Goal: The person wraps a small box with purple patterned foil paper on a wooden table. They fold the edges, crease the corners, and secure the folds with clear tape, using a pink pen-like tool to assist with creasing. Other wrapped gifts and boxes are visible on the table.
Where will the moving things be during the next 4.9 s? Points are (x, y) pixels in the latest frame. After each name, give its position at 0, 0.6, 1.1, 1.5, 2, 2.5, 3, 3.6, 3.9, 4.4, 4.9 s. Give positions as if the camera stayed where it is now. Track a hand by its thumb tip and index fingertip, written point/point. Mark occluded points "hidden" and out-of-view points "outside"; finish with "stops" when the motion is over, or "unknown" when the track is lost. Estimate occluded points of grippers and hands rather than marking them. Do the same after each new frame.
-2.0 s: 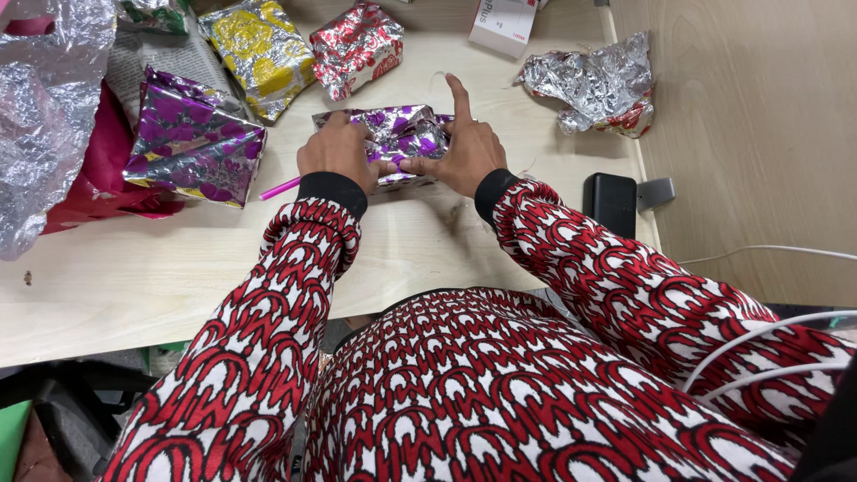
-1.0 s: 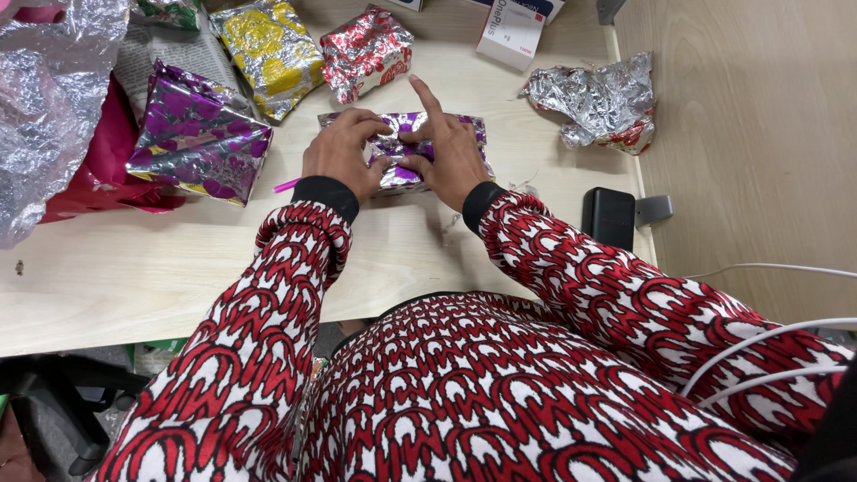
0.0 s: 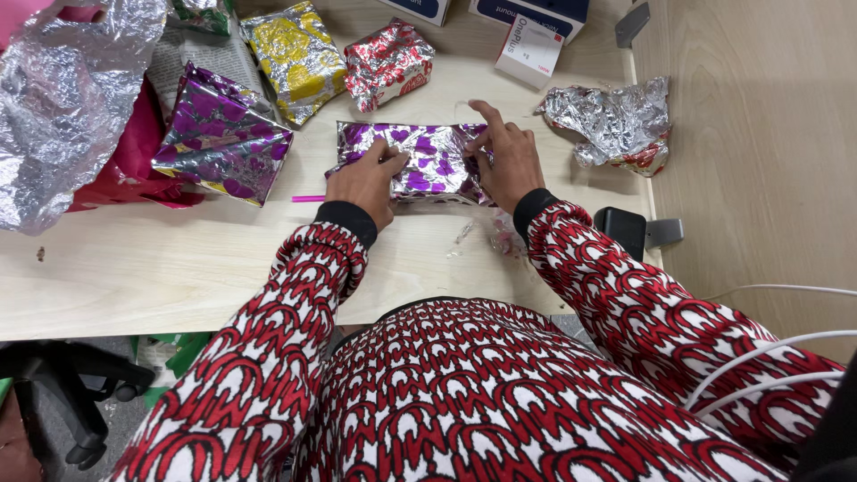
box in purple patterned foil: (415, 162) (399, 149) (407, 149) (410, 150) (410, 152) (416, 158) stops
strip of clear tape: (461, 104) (419, 119) (420, 136) hidden hidden hidden hidden hidden hidden hidden hidden
left hand: (383, 203)/(405, 158) (409, 211)/(395, 167) (397, 183)/(395, 166) (398, 171)/(384, 154) (393, 178)/(386, 163) (418, 201)/(392, 160) (413, 197)/(390, 157) (401, 219)/(398, 166) stops
right hand: (479, 155)/(473, 105) (429, 124)/(421, 119) (425, 128)/(430, 145) (412, 138)/(442, 163) (432, 134)/(431, 151) (416, 163)/(446, 177) (434, 145)/(458, 172) (440, 130)/(456, 145) (436, 124)/(451, 143) (417, 161)/(462, 165) (424, 162)/(446, 174)

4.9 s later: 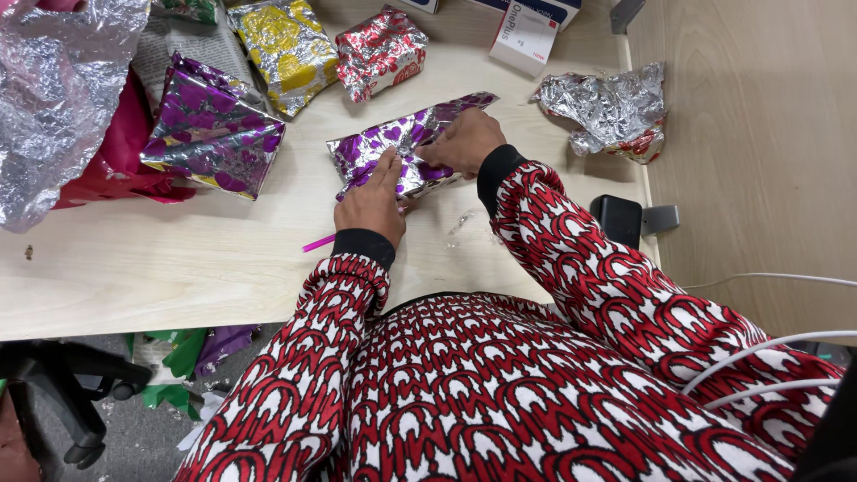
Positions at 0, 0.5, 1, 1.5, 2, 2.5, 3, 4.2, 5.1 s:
pink pen-like tool: (319, 244) (319, 244) (319, 244) (319, 244) (319, 244) (319, 244) (319, 244) hidden (495, 153)
small roll of clear tape: hidden hidden hidden hidden hidden hidden hidden (414, 150) (447, 145)
left hand: (401, 207)/(398, 158) (403, 205)/(398, 157) (404, 205)/(398, 157) (411, 205)/(396, 158) (416, 197)/(393, 140) (411, 192)/(391, 147) (393, 195)/(400, 155) (441, 145)/(414, 135) (487, 178)/(450, 129)
right hand: (420, 154)/(443, 166) (423, 149)/(439, 156) (422, 157)/(447, 156) (451, 171)/(466, 152) (406, 146)/(419, 143) (454, 160)/(451, 146) (431, 174)/(428, 152) (419, 140)/(414, 138) (522, 55)/(503, 70)

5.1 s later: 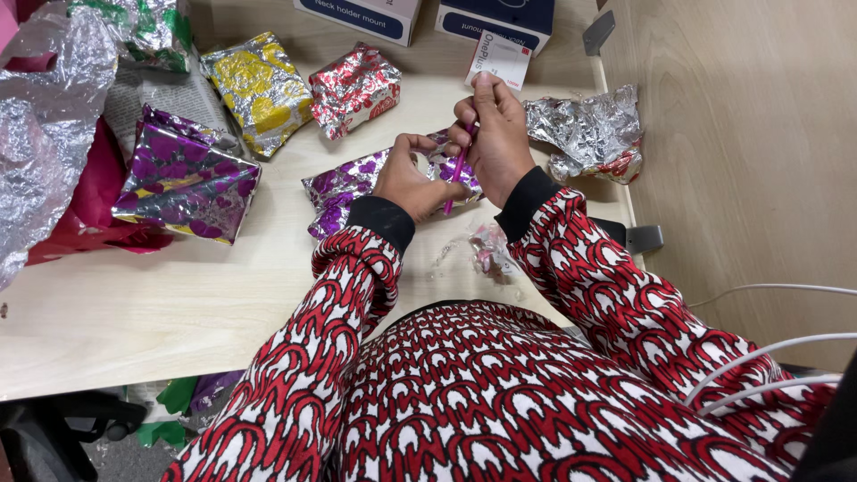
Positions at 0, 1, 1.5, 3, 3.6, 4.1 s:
pink pen-like tool: (459, 167) (458, 149) (473, 118) (474, 131) (497, 197) (480, 175)
small roll of clear tape: (424, 163) (409, 167) (418, 159) (375, 166) (387, 164) (398, 169)
left hand: (466, 192)/(426, 148) (432, 177)/(416, 150) (429, 153)/(437, 154) (398, 157)/(390, 163) (408, 160)/(398, 164) (424, 169)/(414, 169)
right hand: (487, 75)/(471, 89) (425, 161)/(430, 155) (446, 130)/(447, 126) (441, 137)/(443, 139) (455, 131)/(434, 134) (442, 162)/(421, 150)

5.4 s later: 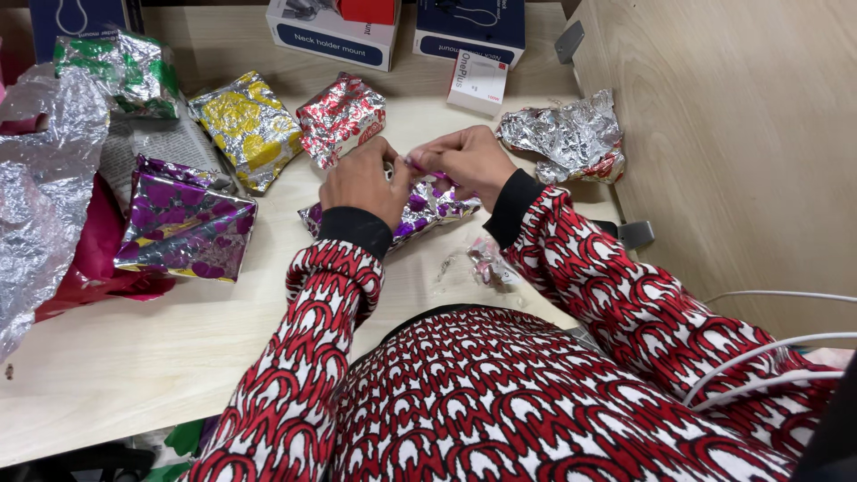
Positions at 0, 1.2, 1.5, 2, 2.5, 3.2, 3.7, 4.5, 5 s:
pink pen-like tool: (441, 175) (448, 175) (447, 176) (418, 165) (512, 175) (466, 165) (408, 170) (358, 158) (373, 173)
small roll of clear tape: (388, 170) (385, 181) (386, 181) (394, 181) (393, 175) (364, 154) (361, 152) (328, 166) (349, 179)
left hand: (403, 160)/(391, 165) (406, 174)/(395, 178) (406, 173)/(394, 177) (410, 172)/(397, 178) (411, 164)/(398, 171) (399, 148)/(373, 147) (391, 140)/(370, 141) (373, 158)/(349, 161) (385, 178)/(367, 183)
right hand: (419, 156)/(415, 160) (418, 163)/(424, 167) (417, 160)/(419, 165) (422, 160)/(424, 161) (419, 157)/(420, 151) (427, 135)/(417, 137) (414, 115)/(397, 100) (401, 153)/(405, 111) (406, 175)/(406, 183)

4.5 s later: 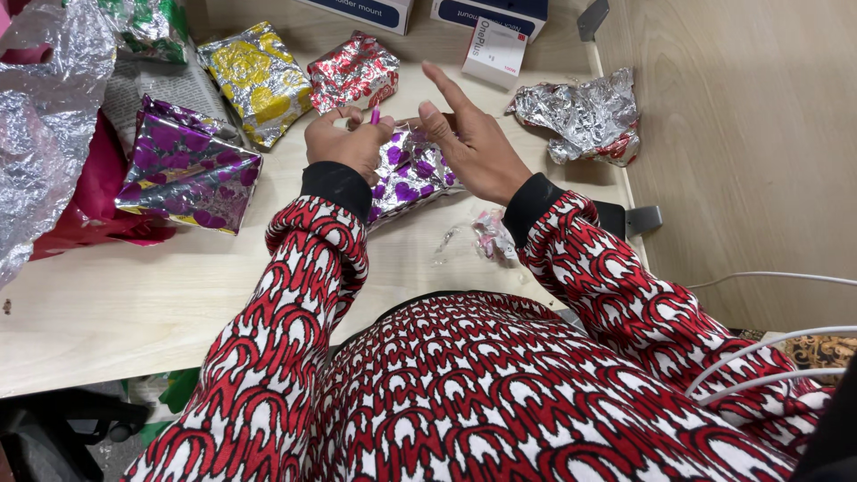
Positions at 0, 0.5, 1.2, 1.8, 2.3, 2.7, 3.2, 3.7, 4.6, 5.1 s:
box in purple patterned foil: (399, 171) (399, 171) (401, 174) (399, 175) (337, 169) stops
pink pen-like tool: (376, 119) (389, 138) hidden hidden hidden (473, 174) (428, 131) (429, 132) (447, 110) (464, 102)
small roll of clear tape: (344, 125) (364, 142) hidden hidden (415, 142) (401, 146) (399, 144) (395, 143) (426, 156) (431, 159)
left hand: (392, 121)/(367, 121) (401, 145)/(382, 148) (405, 188)/(367, 166) (401, 187)/(359, 163) (437, 147)/(419, 132) (424, 147)/(394, 117) (423, 160)/(392, 112) (425, 152)/(391, 104) (447, 158)/(415, 129) (444, 152)/(445, 131)
right hand: (424, 115)/(430, 73) (424, 142)/(423, 151) (412, 156)/(423, 155) (461, 153)/(477, 151) (439, 109)/(419, 122) (427, 108)/(414, 121) (404, 136)/(402, 138) (404, 144)/(402, 132) (434, 117)/(438, 115) (450, 107)/(453, 104)

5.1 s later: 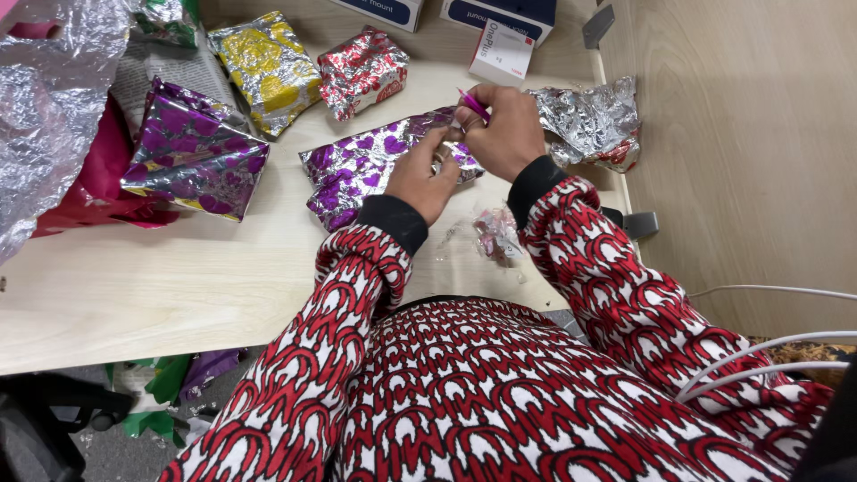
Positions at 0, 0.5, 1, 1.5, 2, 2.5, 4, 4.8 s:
pink pen-like tool: (475, 106) (483, 82) (506, 81) (508, 86) (513, 181) (494, 204) (493, 193) (511, 124)
small roll of clear tape: (441, 161) (440, 160) (452, 147) (422, 142) (364, 164) hidden hidden (435, 177)
left hand: (454, 154)/(455, 134) (476, 145)/(446, 167) (462, 147)/(468, 151) (445, 131)/(445, 151) (391, 154)/(378, 164) (437, 189)/(431, 180) (427, 188)/(416, 180) (452, 174)/(443, 174)
right hand: (461, 110)/(464, 108) (471, 87)/(476, 89) (489, 80)/(491, 87) (488, 82)/(486, 99) (490, 130)/(478, 145) (455, 185)/(433, 186) (463, 196)/(464, 196) (502, 127)/(508, 133)

